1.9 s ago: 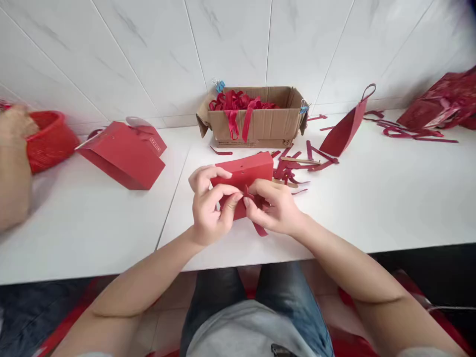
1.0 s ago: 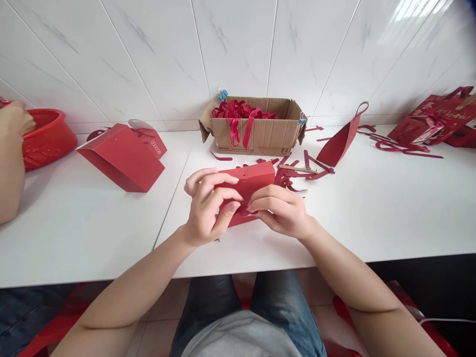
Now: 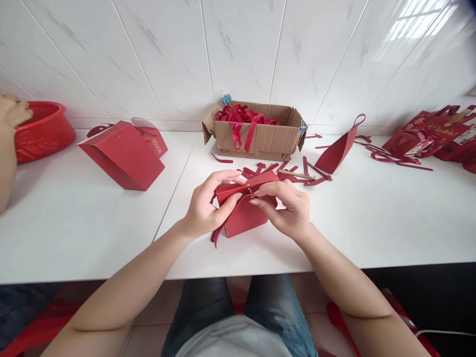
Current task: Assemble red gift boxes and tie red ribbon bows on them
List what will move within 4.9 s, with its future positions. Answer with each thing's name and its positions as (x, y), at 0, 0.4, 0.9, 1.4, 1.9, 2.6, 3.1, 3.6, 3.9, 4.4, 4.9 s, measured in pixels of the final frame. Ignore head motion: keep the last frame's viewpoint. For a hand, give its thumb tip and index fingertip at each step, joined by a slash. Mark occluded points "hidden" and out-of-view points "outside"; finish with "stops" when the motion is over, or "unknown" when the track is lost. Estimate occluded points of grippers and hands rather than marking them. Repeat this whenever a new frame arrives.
plain red gift box: (246, 208) (247, 212) (245, 218) (245, 206) (245, 201) (248, 203) (249, 205) (241, 212) stops
red handle strap: (229, 211) (226, 217) (218, 227) (226, 223) (228, 227) (236, 193) (230, 188) (263, 180) (253, 169) (245, 187) (245, 191)
left hand: (239, 195)/(240, 175) (239, 196)/(240, 188) (241, 205)/(244, 200) (240, 204)/(244, 201) (241, 204)/(244, 206) (225, 195)/(236, 169) (221, 192)/(222, 189) (281, 170)/(280, 136) (271, 147)/(263, 133) (248, 181)/(253, 180) (253, 192)/(261, 195)
right hand: (253, 199)/(258, 200) (254, 197)/(256, 198) (256, 208)/(257, 209) (256, 209)/(255, 210) (261, 201)/(256, 211) (264, 195)/(268, 196) (264, 193)/(267, 195) (257, 203)/(261, 204) (253, 206)/(255, 206) stops

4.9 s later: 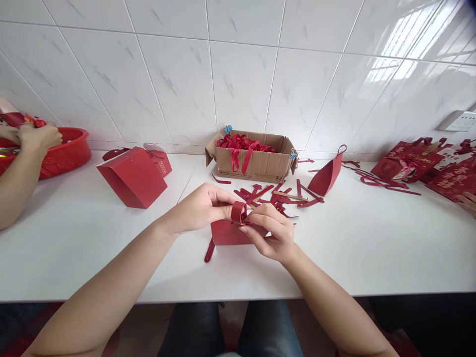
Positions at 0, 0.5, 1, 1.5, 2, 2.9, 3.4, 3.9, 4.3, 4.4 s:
plain red gift box: (233, 233) (233, 235) (237, 236) (242, 228) (237, 221) (237, 220) (235, 218) (236, 218) (272, 204) (318, 195)
red handle strap: (238, 212) (238, 213) (235, 223) (224, 234) (229, 235) (233, 231) (230, 232) (231, 236) (286, 181) (342, 166)
left hand: (245, 213)/(253, 216) (246, 213)/(250, 218) (237, 223)/(246, 225) (227, 232)/(241, 229) (229, 232)/(235, 229) (231, 228)/(233, 227) (228, 227)/(230, 228) (230, 230)/(231, 231) (226, 218)/(218, 198) (228, 219)/(224, 201)
right hand: (245, 227)/(244, 225) (247, 227)/(244, 225) (245, 227)/(246, 225) (240, 232)/(238, 222) (246, 231)/(240, 234) (247, 225)/(241, 230) (239, 232)/(240, 229) (244, 231)/(238, 234) (287, 195)/(290, 193) (337, 182)/(343, 179)

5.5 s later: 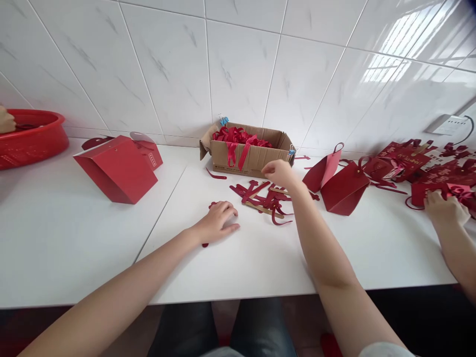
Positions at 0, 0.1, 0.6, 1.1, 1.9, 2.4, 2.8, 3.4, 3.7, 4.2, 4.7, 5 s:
plain red gift box: (118, 170) (118, 170) (118, 170) (118, 170) (118, 170) (118, 170) (122, 171) (239, 217) (242, 219) (239, 222) (236, 227) (236, 230)
gold handle strap: (259, 208) (259, 208) (262, 209) (252, 209) (235, 208) (248, 197) (266, 208) (260, 226) (254, 226) (252, 228) (251, 231) (249, 234)
short red strip with flower-shaped end: (209, 225) (210, 218) (213, 201) (213, 202) (207, 197) stops
left hand: (238, 226)/(237, 221) (238, 218)/(236, 213) (229, 190)/(230, 189) (228, 191)/(230, 187) (235, 187)/(233, 190) (132, 169)/(68, 143) (115, 164)/(103, 158) (236, 208)/(226, 183) (236, 210)/(236, 182) (239, 213)/(243, 205) (236, 216)/(240, 207) (238, 215)/(239, 206)
right hand: (270, 176)/(262, 175) (261, 191)/(257, 191) (247, 205)/(249, 205) (244, 190)/(240, 189) (232, 188)/(232, 187) (256, 176)/(243, 189) (281, 186)/(266, 205) (263, 208)/(256, 213) (260, 208)/(250, 216) (258, 209)/(246, 216) (261, 219)/(250, 223) (261, 219)/(248, 224)

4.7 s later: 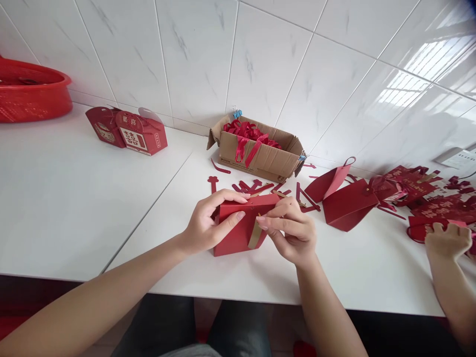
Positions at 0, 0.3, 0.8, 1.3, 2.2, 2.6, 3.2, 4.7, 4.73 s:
plain red gift box: (240, 225) (238, 229) (236, 232) (243, 223) (246, 224) (247, 224) (251, 216) (238, 240) (238, 240)
gold handle strap: (256, 233) (253, 235) (251, 237) (243, 238) (251, 242) (255, 243) hidden (252, 241) (252, 241)
left hand: (241, 213)/(247, 205) (243, 213)/(246, 203) (243, 214)/(245, 209) (240, 227)/(248, 221) (240, 232)/(249, 228) (239, 230)/(247, 227) (238, 230)/(246, 231) (245, 214)/(246, 198) (245, 214)/(247, 198)
right hand: (267, 222)/(257, 225) (266, 221)/(254, 225) (262, 216)/(250, 219) (256, 230)/(256, 223) (257, 235)/(252, 239) (257, 233)/(254, 236) (258, 229)/(251, 235) (264, 222)/(263, 224) (264, 222)/(264, 224)

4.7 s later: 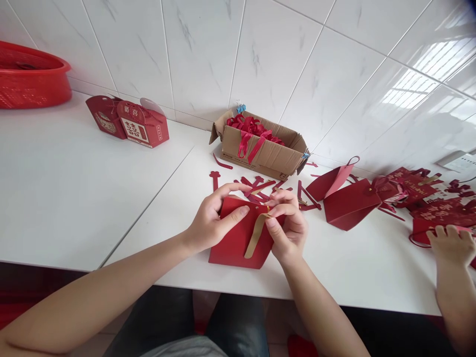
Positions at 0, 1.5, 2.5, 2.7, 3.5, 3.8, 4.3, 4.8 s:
plain red gift box: (242, 234) (238, 235) (239, 215) (241, 211) (248, 203) (248, 201) (252, 210) (251, 219)
gold handle strap: (255, 236) (250, 239) (258, 266) (235, 254) (241, 251) (245, 253) (255, 234) (257, 228)
left hand: (249, 208)/(251, 193) (246, 211)/(243, 212) (238, 204)/(236, 204) (240, 210)/(240, 207) (242, 215)/(243, 217) (242, 216)/(246, 221) (243, 225)/(249, 228) (264, 238)/(239, 214)
right hand: (268, 218)/(268, 219) (259, 218)/(258, 219) (264, 217)/(266, 215) (260, 215)/(261, 214) (255, 216)/(258, 213) (254, 218)/(255, 215) (256, 220)/(266, 203) (263, 210)/(267, 212)

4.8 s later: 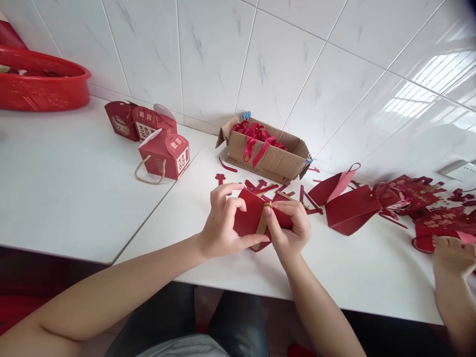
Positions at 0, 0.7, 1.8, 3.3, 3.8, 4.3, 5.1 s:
plain red gift box: (257, 218) (261, 222) (260, 226) (266, 228) (266, 230) (264, 230) (262, 227)
gold handle strap: (262, 227) (240, 187) (264, 202) (254, 223) (255, 223) (254, 223) (257, 215)
left hand: (268, 237)/(246, 213) (231, 186)/(236, 180) (279, 207)/(277, 203) (265, 221)/(268, 217) (267, 213)/(265, 211) (262, 210)/(261, 211) (270, 214)/(263, 202)
right hand: (267, 210)/(272, 212) (268, 215)/(273, 218) (269, 224)/(276, 224) (267, 222)/(273, 220) (267, 217)/(273, 208) (264, 217)/(266, 213) (267, 215)/(267, 211)

